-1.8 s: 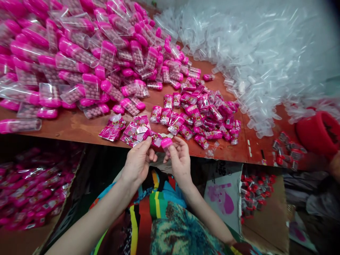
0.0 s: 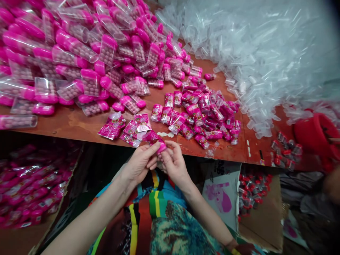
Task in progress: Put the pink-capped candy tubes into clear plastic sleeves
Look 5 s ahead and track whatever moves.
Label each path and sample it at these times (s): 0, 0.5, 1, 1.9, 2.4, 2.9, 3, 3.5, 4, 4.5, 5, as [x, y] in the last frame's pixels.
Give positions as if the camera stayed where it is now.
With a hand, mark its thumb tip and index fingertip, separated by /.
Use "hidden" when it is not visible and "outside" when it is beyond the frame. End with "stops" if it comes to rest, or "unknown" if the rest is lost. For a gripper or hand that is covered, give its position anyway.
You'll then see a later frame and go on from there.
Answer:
pink-capped candy tube: [162, 148] [162, 147] [161, 148] [163, 149] [160, 143] [164, 144] [164, 144] [160, 140] [161, 139] hidden hidden
pink printed plastic sleeve: [153, 138] [154, 141] [157, 141] [156, 142] [157, 139] [162, 141] [163, 141] [159, 139] [161, 139] hidden hidden
left hand: [162, 143]/[162, 154] [163, 145]/[161, 155] [158, 142]/[153, 141] [166, 147]/[163, 154] [166, 147]/[163, 158] [170, 150]/[165, 165] [171, 150]/[165, 165] [165, 139]/[160, 131] [168, 139]/[162, 131] [143, 128]/[145, 119] [137, 132]/[146, 125]
right hand: [164, 152]/[164, 143] [162, 152]/[164, 142] [166, 150]/[165, 145] [164, 153]/[166, 141] [164, 151]/[162, 137] [170, 150]/[161, 139] [170, 150]/[160, 141] [166, 151]/[160, 149] [168, 150]/[164, 154] [201, 118]/[210, 108] [176, 80]/[175, 79]

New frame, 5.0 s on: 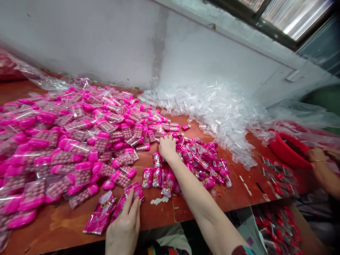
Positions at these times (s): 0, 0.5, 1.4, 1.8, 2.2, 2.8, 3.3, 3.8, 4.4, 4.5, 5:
pink-capped candy tube: hidden [168, 167] [164, 202] [153, 198] [162, 202] [167, 206] [167, 211] [161, 222] [162, 225] [162, 226] [159, 221]
pink printed plastic sleeve: [134, 193] [131, 196] [145, 211] [142, 211] [133, 216] [150, 219] [152, 220] [150, 218] [149, 219] [149, 220] [147, 213]
left hand: [133, 212]/[141, 196] [128, 208]/[133, 196] [146, 220]/[145, 208] [142, 216]/[138, 231] [137, 219]/[133, 231] [151, 212]/[147, 229] [148, 212]/[144, 228] [147, 210]/[145, 225] [159, 219]/[154, 253] [160, 222]/[156, 253] [155, 216]/[160, 231]
right hand: [162, 143]/[161, 141] [165, 167]/[163, 163] [153, 210]/[160, 204] [149, 200]/[151, 197] [157, 203]/[155, 194] [155, 213]/[156, 206] [162, 211]/[162, 213] [159, 226]/[159, 208] [159, 238]/[158, 205] [160, 240]/[156, 207] [156, 236]/[157, 209]

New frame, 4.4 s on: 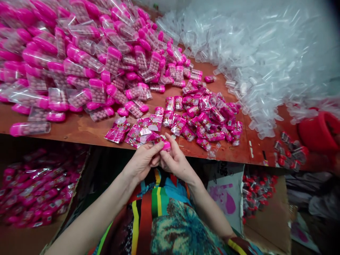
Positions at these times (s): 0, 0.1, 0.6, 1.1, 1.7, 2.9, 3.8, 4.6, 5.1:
pink-capped candy tube: [166, 147] [166, 148] [163, 146] [167, 144] [167, 146] [163, 145] [169, 133] [177, 122] [177, 122]
pink printed plastic sleeve: [156, 139] [156, 139] [154, 136] [158, 138] [161, 140] [158, 140] [168, 132] [177, 122] [177, 122]
pink-capped candy tube: hidden hidden hidden hidden hidden hidden hidden [188, 83] [189, 100]
left hand: [164, 142]/[157, 161] [165, 144]/[158, 161] [161, 140]/[163, 150] [158, 138]/[156, 152] [158, 138]/[155, 150] [164, 140]/[161, 154] [172, 136]/[171, 141] [158, 132]/[158, 135] [149, 137]/[151, 140]
right hand: [162, 153]/[164, 135] [163, 154]/[162, 136] [159, 153]/[162, 137] [163, 151]/[168, 139] [166, 152]/[169, 137] [163, 153]/[166, 137] [172, 138]/[170, 129] [187, 79]/[188, 74] [195, 105]/[196, 100]

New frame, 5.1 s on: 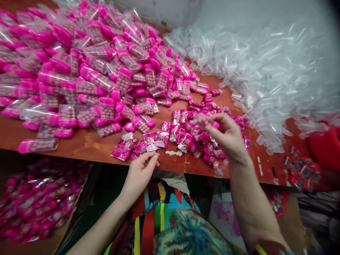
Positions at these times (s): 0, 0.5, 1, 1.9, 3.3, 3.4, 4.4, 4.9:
pink-capped candy tube: [201, 121] [183, 182] [172, 192] [200, 155] [195, 158] [195, 159] [192, 164] [191, 165]
pink printed plastic sleeve: [164, 132] [166, 132] [162, 151] [153, 142] [182, 154] [181, 155] [179, 164] [179, 166]
left hand: [158, 156]/[160, 158] [162, 148]/[164, 140] [160, 153]/[153, 162] [149, 148]/[144, 140] [183, 159]/[182, 151] [182, 159]/[182, 152] [183, 167]/[182, 154] [184, 167]/[181, 155]
right hand: [207, 127]/[208, 122] [178, 187]/[177, 181] [161, 197]/[162, 195] [195, 150]/[194, 148] [185, 157]/[186, 150] [184, 158]/[185, 152] [182, 162]/[182, 158] [182, 162]/[181, 158]

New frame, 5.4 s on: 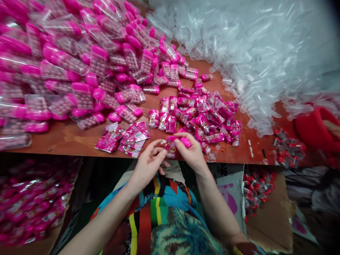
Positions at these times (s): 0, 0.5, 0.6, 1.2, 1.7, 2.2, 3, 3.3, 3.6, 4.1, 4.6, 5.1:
pink-capped candy tube: [185, 142] [155, 134] [150, 134] [162, 142] [173, 144] [174, 146] [173, 148] [165, 155] [164, 154] [163, 156] [163, 153] [161, 151]
pink printed plastic sleeve: hidden [134, 133] [134, 133] [135, 133] [159, 141] [157, 148] [153, 146] [151, 144] [152, 141] [153, 141] stops
left hand: [168, 152]/[165, 142] [133, 147]/[133, 140] [128, 146]/[125, 134] [133, 144]/[133, 138] [158, 148]/[157, 151] [161, 148]/[157, 158] [153, 144]/[149, 152] [149, 143]/[147, 149] [155, 144]/[153, 153] [160, 146]/[160, 164] [162, 148]/[160, 161] [163, 149]/[158, 159]
right hand: [177, 138]/[175, 135] [149, 132]/[145, 131] [143, 133]/[139, 132] [153, 142]/[157, 138] [161, 147]/[163, 134] [163, 148]/[164, 139] [166, 152]/[171, 135] [165, 159]/[169, 139] [162, 157]/[169, 142] [164, 157]/[162, 145] [163, 156]/[161, 144] [160, 157]/[163, 147]

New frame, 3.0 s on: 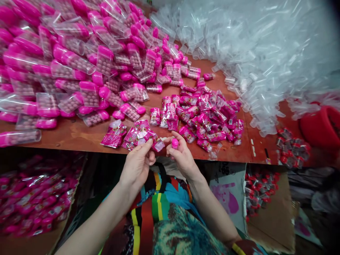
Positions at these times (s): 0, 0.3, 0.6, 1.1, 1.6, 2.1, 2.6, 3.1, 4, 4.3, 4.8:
pink-capped candy tube: [174, 145] [167, 151] [165, 151] [165, 153] [165, 150] [163, 147] [164, 149] [164, 149] [173, 127] hidden hidden
pink printed plastic sleeve: [156, 142] [153, 140] [154, 138] [155, 138] [156, 140] [157, 140] [158, 139] [159, 142] [174, 130] hidden hidden
left hand: [155, 140]/[152, 148] [151, 139]/[149, 146] [157, 140]/[155, 149] [162, 142]/[162, 160] [164, 145]/[162, 157] [165, 146]/[160, 155] [165, 145]/[162, 155] [168, 148]/[165, 158] [160, 146]/[165, 152] [136, 140]/[139, 139] [139, 139]/[137, 139]
right hand: [168, 149]/[172, 133] [167, 156]/[171, 136] [164, 154]/[170, 139] [166, 153]/[164, 142] [164, 152]/[163, 141] [162, 154]/[165, 144] [165, 156]/[166, 144] [168, 154]/[167, 141] [177, 133]/[177, 123] [156, 124]/[153, 116] [148, 137]/[144, 132]

